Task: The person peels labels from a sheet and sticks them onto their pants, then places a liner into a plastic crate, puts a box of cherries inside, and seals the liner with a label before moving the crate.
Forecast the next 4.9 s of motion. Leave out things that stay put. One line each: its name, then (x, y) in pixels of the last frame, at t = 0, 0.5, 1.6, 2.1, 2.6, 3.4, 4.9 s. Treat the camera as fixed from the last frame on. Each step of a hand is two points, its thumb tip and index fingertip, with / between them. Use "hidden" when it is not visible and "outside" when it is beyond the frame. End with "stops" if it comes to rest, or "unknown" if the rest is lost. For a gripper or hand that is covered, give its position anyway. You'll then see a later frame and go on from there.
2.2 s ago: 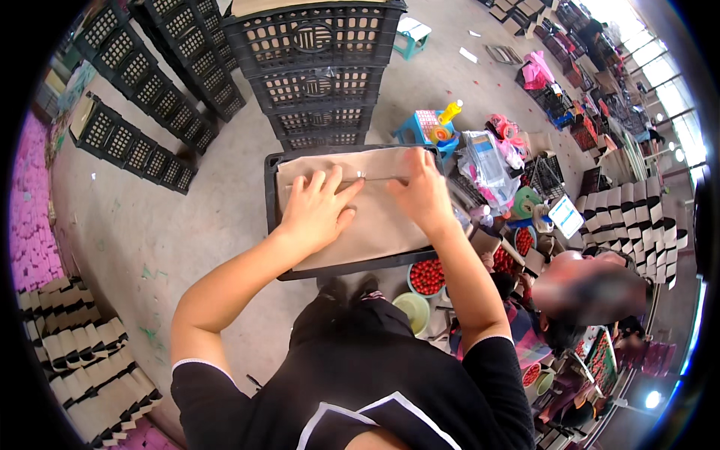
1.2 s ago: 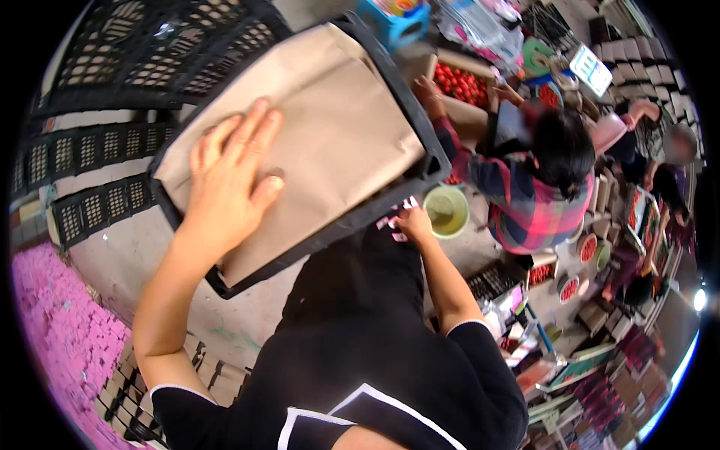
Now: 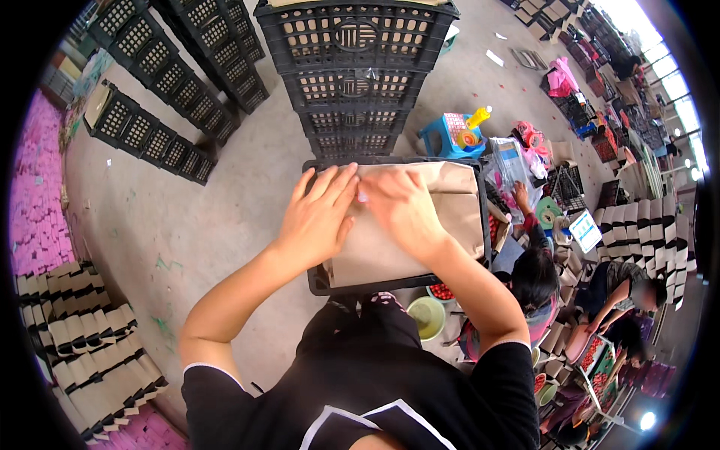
short stack of black crates with brown paper liners: (399, 225) (395, 219) (390, 223) (378, 224) (370, 250) (370, 255) (365, 249)
small white label with red border: (362, 196) (360, 189) (444, 175) (440, 181) (397, 219) (354, 225) hidden
left hand: (350, 221)/(354, 180) (318, 227)/(296, 179) (344, 243)/(334, 233) (344, 244)/(335, 233) (304, 239)/(307, 228) (289, 244)/(296, 234) (204, 172)/(213, 171)
right hand: (372, 209)/(367, 186) (469, 204)/(477, 177) (491, 206)/(482, 207) (491, 207)/(484, 208) (465, 263)/(457, 261) (430, 256)/(423, 254) (258, 274)/(260, 277)

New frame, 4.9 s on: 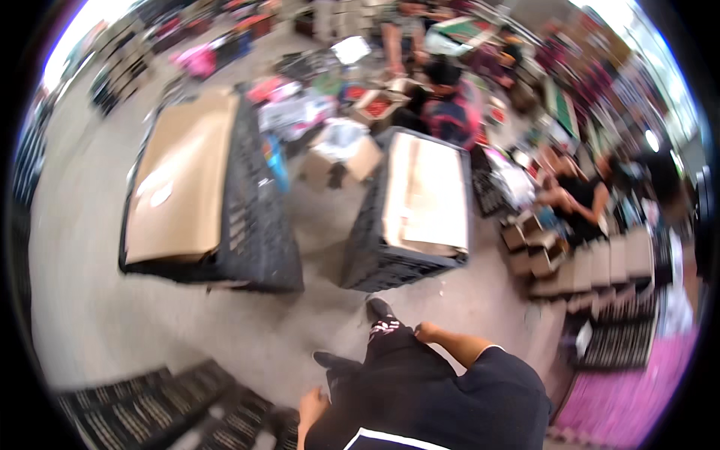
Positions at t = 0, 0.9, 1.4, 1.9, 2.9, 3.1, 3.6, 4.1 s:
left hand: (325, 396)/(321, 389) (431, 338)/(427, 324) (319, 379)/(313, 367) (202, 309)/(200, 294) (153, 188)/(158, 185) (141, 200)/(140, 205) (191, 80)/(193, 82) (192, 102)/(195, 104)
right hand: (414, 336)/(415, 335) (489, 348)/(489, 349) (410, 341)/(412, 340) (342, 328)/(342, 327) (235, 232)/(237, 237) (233, 139)/(233, 143) (265, 83)/(263, 84) (298, 78)/(295, 78)

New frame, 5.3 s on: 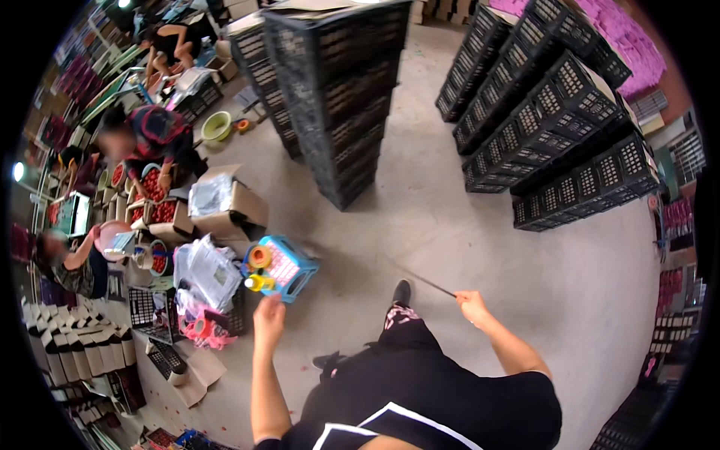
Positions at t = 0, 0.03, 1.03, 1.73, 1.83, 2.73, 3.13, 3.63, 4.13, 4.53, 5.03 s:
tall stack of black crates with brown paper liners: (338, 101) (338, 101) (338, 101) (338, 101) (338, 101) (352, 94) (353, 85) (339, 103) (358, 116) (388, 125) (484, 147)
long metal hook rod: (423, 279) (433, 271) (396, 129) (393, 100) (392, 102) (393, 94) (395, 89) (407, 106) (450, 152) (479, 174) (537, 209)
left hand: (283, 307)/(280, 296) (291, 289)/(289, 277) (417, 9)/outside (406, 8)/(384, 4) (405, 7)/(382, 3) (405, 4)/(378, 7) (403, 9)/(377, 6) (398, 17)/(373, 6) (452, 46)/(443, 28) (472, 62)/(475, 45) (602, 172)/(601, 150)
right hand: (458, 297)/(453, 293) (466, 289)/(461, 286) (426, 139)/(421, 140) (421, 97)/(415, 101) (419, 99)/(414, 103) (423, 86)/(418, 91) (421, 80)/(415, 85) (437, 105)/(431, 108) (473, 167)/(468, 171) (501, 190)/(498, 195) (559, 219)/(556, 223)

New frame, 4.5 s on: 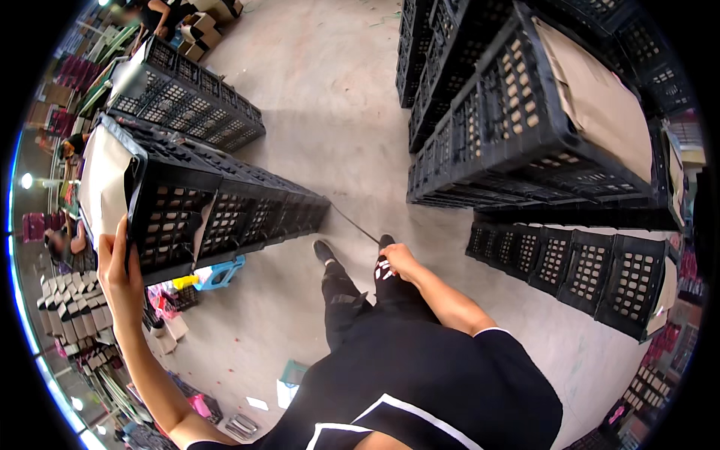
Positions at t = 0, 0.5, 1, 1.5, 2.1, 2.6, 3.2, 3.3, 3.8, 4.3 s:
short stack of black crates with brown paper liners: (186, 99) (186, 99) (186, 99) (186, 99) (186, 99) (186, 99) (186, 99) (186, 99) (180, 95) (189, 119)
tall stack of black crates with brown paper liners: (200, 205) (293, 252) (453, 287) (474, 253) (472, 293) stops
long metal hook rod: (357, 225) (439, 280) hidden hidden (505, 356) (367, 292) (258, 126) (256, 127) (249, 127) (265, 171)
left hand: (126, 248)/(124, 216) (357, 410)/(378, 388) (550, 415)/(565, 398) (562, 407)/(574, 395) outside (233, 284)/(232, 266) (144, 58)/(136, 55) (153, 61)/(147, 61) (154, 62)/(149, 60) (139, 112)/(137, 111)
right hand: (383, 250)/(378, 254) (471, 301)/(466, 304) (533, 307)/(528, 306) (531, 310)/(527, 310) (510, 362)/(508, 363) (403, 320)/(405, 326) (269, 157)/(265, 159) (263, 158)/(258, 160) (257, 156)/(252, 159) (277, 196)/(273, 197)

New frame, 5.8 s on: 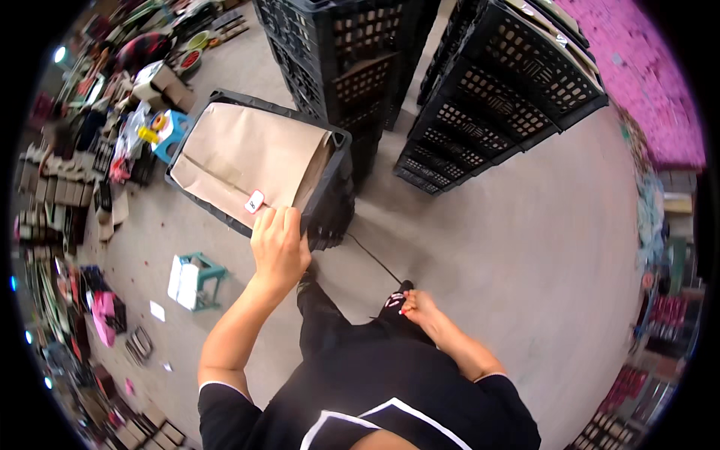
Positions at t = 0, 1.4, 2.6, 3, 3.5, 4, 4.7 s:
short stack of black crates with brown paper liners: (268, 174) (423, 229) (402, 112) (402, 112) hidden hidden hidden
small white label with red border: (255, 201) (441, 315) hidden hidden hidden hidden hidden
long metal hook rod: (377, 261) (465, 340) outside outside hidden hidden hidden
left hand: (300, 234)/(297, 223) (322, 367)/(328, 359) (168, 121)/(172, 118) (201, 60)/(203, 60) (220, 19)/(222, 20) (187, 46)/(188, 48) (190, 87)/(192, 90)
right hand: (409, 293)/(409, 293) (468, 363)/(469, 357) outside outside outside (191, 18)/(191, 21) (163, 75)/(165, 78)

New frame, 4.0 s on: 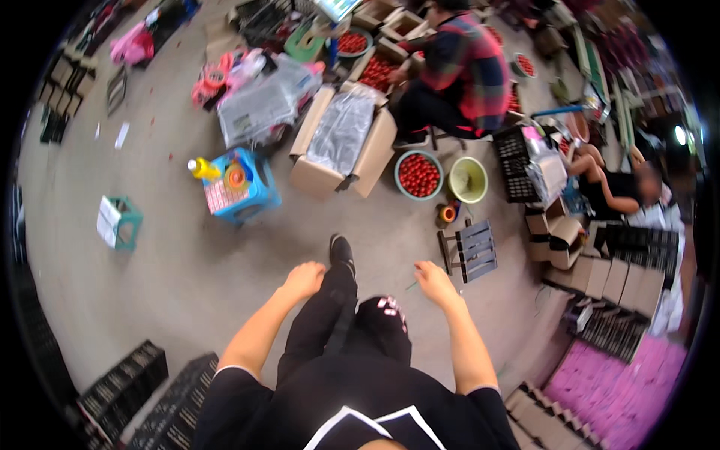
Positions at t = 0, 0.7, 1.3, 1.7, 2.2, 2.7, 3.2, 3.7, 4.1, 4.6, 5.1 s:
black cherry crate with brown liner and plastic cover: (342, 141) (357, 138) (351, 151) (370, 197) (346, 246) (366, 269) (381, 277) stops
left hand: (323, 274)/(325, 269) (338, 192)/(338, 191) (328, 195)/(329, 195) (345, 251)/(344, 248) (369, 280)/(368, 275) (364, 322)/(353, 310) (368, 283)/(351, 286) (380, 265)/(356, 268) (386, 263)/(358, 265) (399, 279)/(388, 279) (395, 303)/(384, 292)
right hand: (417, 274)/(417, 265) (400, 120)/(396, 121) (392, 130)/(388, 131) (401, 172)/(399, 172) (369, 207)/(368, 209) (362, 196)/(354, 208) (376, 220)/(361, 220) (383, 265)/(362, 268) (303, 233)/(300, 224) (370, 229)/(364, 242) (389, 220)/(381, 240)

